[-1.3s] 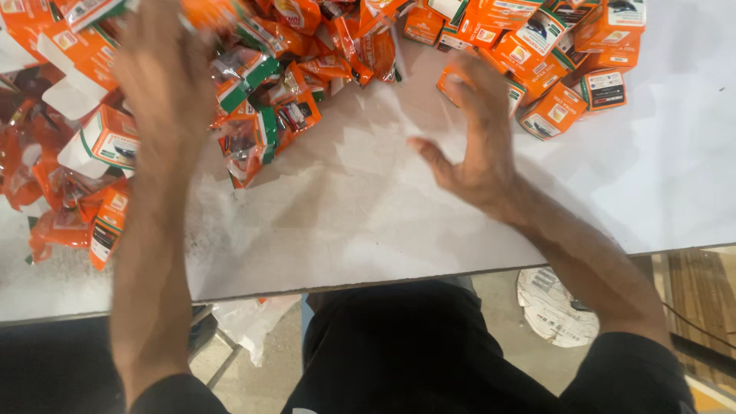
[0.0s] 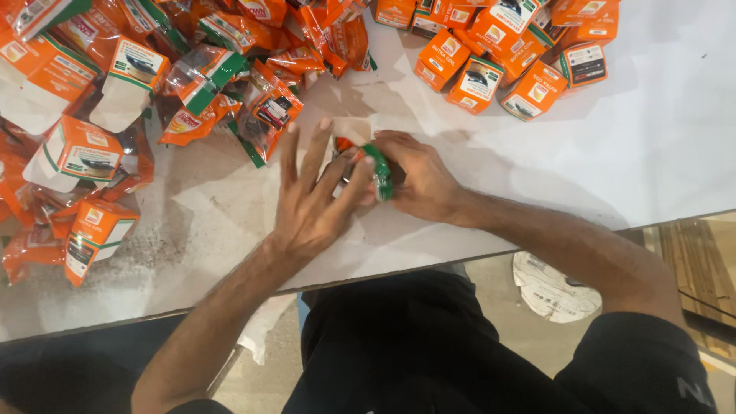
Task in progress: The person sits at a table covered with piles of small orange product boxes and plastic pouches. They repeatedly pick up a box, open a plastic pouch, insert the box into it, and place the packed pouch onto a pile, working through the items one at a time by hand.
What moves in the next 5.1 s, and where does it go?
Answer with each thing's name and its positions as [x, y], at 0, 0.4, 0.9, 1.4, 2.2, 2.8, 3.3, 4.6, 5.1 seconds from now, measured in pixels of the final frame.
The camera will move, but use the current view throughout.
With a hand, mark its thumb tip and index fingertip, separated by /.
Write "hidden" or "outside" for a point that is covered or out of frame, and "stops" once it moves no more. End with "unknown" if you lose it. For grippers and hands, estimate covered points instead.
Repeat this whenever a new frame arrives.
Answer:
small orange carton: [366, 170] [366, 170] [346, 165] [357, 169] [376, 140] [466, 128] stops
small orange carton: hidden hidden hidden [168, 184] [168, 184] [368, 164] [373, 173] [353, 174] [357, 172]
orange and green plastic pouch: [267, 112] [267, 112] [267, 112] [267, 112] [267, 112] [267, 112] [277, 140] [353, 172] hidden
left hand: [365, 190]/[363, 162] [355, 162]/[356, 149] [347, 178]/[347, 150] [348, 187]/[355, 159] [289, 193]/[249, 153] [303, 169]/[304, 147] [268, 157]/[270, 139] [353, 169]/[354, 156] [352, 174]/[355, 158]
right hand: [374, 196]/[369, 148] [363, 201]/[363, 147] [368, 195]/[355, 167] [368, 194]/[372, 170] [394, 149]/[375, 124] [374, 180]/[355, 145] [367, 202]/[362, 155] [370, 200]/[367, 156] [368, 196]/[362, 161]

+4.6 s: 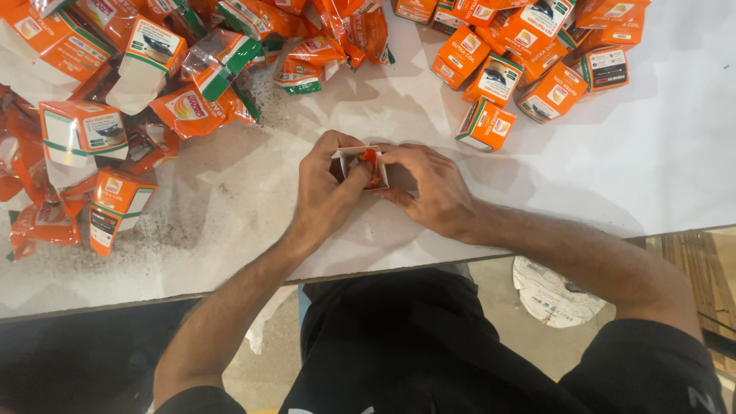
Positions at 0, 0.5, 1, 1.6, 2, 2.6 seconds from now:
small orange carton: [363, 168] [368, 166] [378, 167] [375, 169] [454, 59] [431, 101]
small orange carton: [149, 58] [149, 58] [149, 58] [149, 58] [172, 40] [320, 124]
left hand: [364, 163]/[365, 151] [363, 168]/[366, 152] [371, 188]/[373, 168] [363, 197]/[370, 179] [188, 68]/[147, 36] [298, 160]/[306, 159]
right hand: [378, 195]/[380, 150] [377, 191]/[374, 155] [380, 190]/[400, 166] [394, 180]/[379, 146] [381, 152]/[403, 103] [378, 193]/[383, 96]

